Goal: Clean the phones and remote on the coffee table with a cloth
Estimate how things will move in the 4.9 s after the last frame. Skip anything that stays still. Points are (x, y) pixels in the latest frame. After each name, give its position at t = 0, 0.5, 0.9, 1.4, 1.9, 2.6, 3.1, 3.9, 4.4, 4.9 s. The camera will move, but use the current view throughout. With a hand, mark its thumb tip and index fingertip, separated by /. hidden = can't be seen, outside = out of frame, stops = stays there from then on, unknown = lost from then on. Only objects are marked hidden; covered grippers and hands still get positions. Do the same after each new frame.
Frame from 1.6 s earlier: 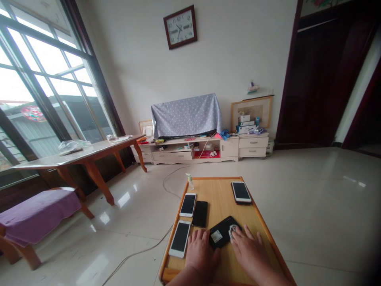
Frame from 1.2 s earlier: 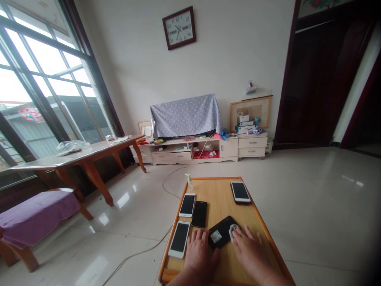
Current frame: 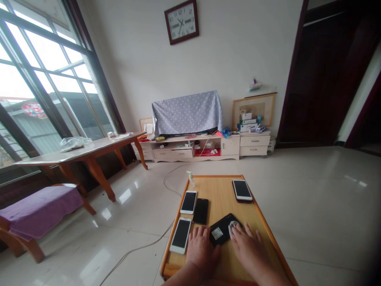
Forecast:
black phone with white sticker: (224, 229) (224, 229) (225, 228) (228, 226) (224, 225) (227, 230) (238, 245) (236, 241) (240, 240) (245, 253)
small white cloth: (233, 227) (225, 228) (221, 228) (214, 230) (217, 222) (234, 221) (245, 233) (244, 239) (244, 235) (237, 232)
left hand: (219, 248)/(212, 230) (219, 248)/(212, 231) (218, 248)/(212, 232) (215, 243)/(213, 232) (219, 243)/(213, 229) (216, 240)/(212, 224) (227, 248)/(226, 242) (241, 259)/(224, 230) (241, 257)/(235, 232) (243, 235)/(238, 237)
right hand: (232, 239)/(230, 230) (226, 239)/(223, 231) (222, 237)/(218, 230) (216, 238)/(210, 232) (219, 228)/(215, 223) (230, 232)/(232, 223) (247, 238)/(247, 235) (250, 240)/(249, 244) (251, 230)/(250, 233) (246, 236)/(239, 236)

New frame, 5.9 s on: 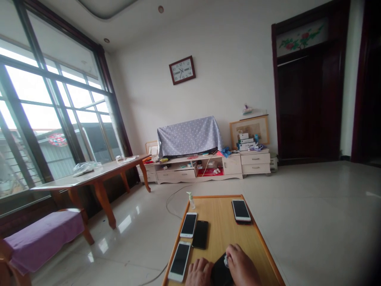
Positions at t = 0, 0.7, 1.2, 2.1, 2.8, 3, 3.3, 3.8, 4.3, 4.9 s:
black phone with white sticker: (221, 272) (224, 265) (226, 261) (222, 262) (227, 264) (227, 262) (226, 261) (224, 262) (224, 261) (220, 264)
small white cloth: (226, 260) (232, 250) (220, 262) (231, 252) (230, 272) (240, 259) (230, 264) (236, 251) (220, 257) (225, 242)
left hand: (217, 279)/(214, 266) outside/(216, 265) (220, 283)/(216, 265) (220, 283)/(216, 263) (221, 284)/(216, 263) (221, 284)/(216, 263) (221, 284)/(216, 262) (219, 285)/(215, 262) (219, 282)/(216, 262) (219, 285)/(215, 263)
right hand: (233, 257)/(228, 260) (229, 267)/(224, 255) (222, 268)/(218, 256) (226, 262)/(223, 250) outside/(230, 268) (239, 284)/(236, 266) (234, 282)/(229, 266) (235, 268)/(232, 255) (224, 266)/(221, 255) (223, 253)/(221, 246)

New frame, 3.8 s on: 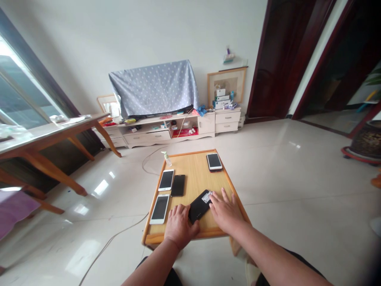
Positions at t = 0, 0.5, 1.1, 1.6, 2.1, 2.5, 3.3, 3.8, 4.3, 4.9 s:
small white cloth: (210, 195) (196, 203) (200, 191) (193, 201) (194, 207) (200, 209) (198, 210) (202, 197) (193, 202) (204, 198)
right hand: (209, 208)/(206, 199) (199, 209)/(196, 201) (198, 199)/(196, 194) (195, 209)/(191, 201) (199, 212)/(195, 204) (204, 217)/(200, 208) (203, 218)/(198, 212) (201, 209)/(198, 204) (194, 208)/(191, 202) (207, 208)/(203, 202)

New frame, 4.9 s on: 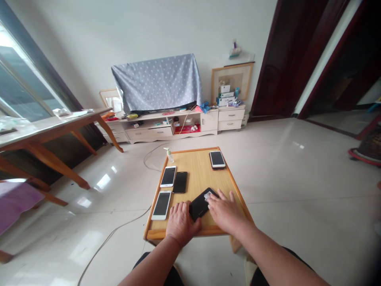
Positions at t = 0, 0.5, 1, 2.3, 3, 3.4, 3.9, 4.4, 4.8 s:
small white cloth: (208, 196) (214, 196) (202, 202) (207, 199) (212, 197) (207, 192) (207, 194) (208, 203) (210, 201)

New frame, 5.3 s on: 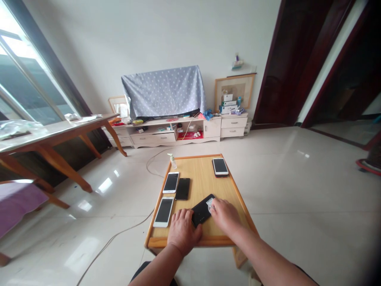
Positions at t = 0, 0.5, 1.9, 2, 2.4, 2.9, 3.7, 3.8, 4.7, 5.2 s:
black phone with white sticker: (203, 210) (206, 209) (204, 205) (204, 209) (194, 244) outside hidden hidden hidden hidden
small white cloth: (211, 207) (215, 201) (213, 190) (214, 193) (217, 224) hidden hidden hidden hidden hidden
left hand: (198, 226)/(195, 214) (201, 224)/(196, 212) (202, 214)/(195, 202) (204, 216)/(200, 206) (194, 257)/(195, 242) unknown
right hand: (214, 207)/(214, 208) (218, 201)/(219, 203) (217, 188)/(219, 192) (218, 190)/(219, 194) (230, 225)/(227, 220) unknown

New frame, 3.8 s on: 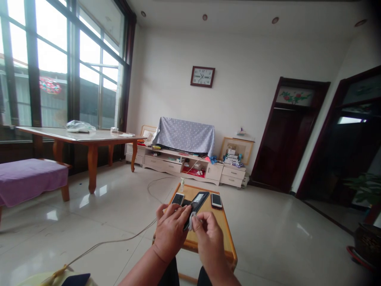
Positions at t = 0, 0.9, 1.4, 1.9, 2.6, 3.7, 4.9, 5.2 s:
black phone with white sticker: (196, 207) (212, 211) (220, 217) (214, 218) (200, 220) (212, 225) (199, 231) (199, 231)
small white cloth: (192, 220) (211, 221) (225, 216) (221, 219) (211, 214) (224, 221) (203, 225) (204, 223)
left hand: (190, 219)/(194, 208) (207, 222)/(212, 212) (212, 226)/(219, 218) (209, 226)/(212, 219) (200, 224)/(202, 221) (210, 227)/(213, 223) (198, 227)/(199, 230) (198, 227)/(200, 230)
right hand: (197, 216)/(198, 219) (220, 215)/(220, 217) (231, 218)/(230, 220) (220, 224)/(219, 226) (213, 217)/(212, 216) (226, 221)/(221, 217) (205, 223)/(205, 223) (205, 222)/(205, 222)

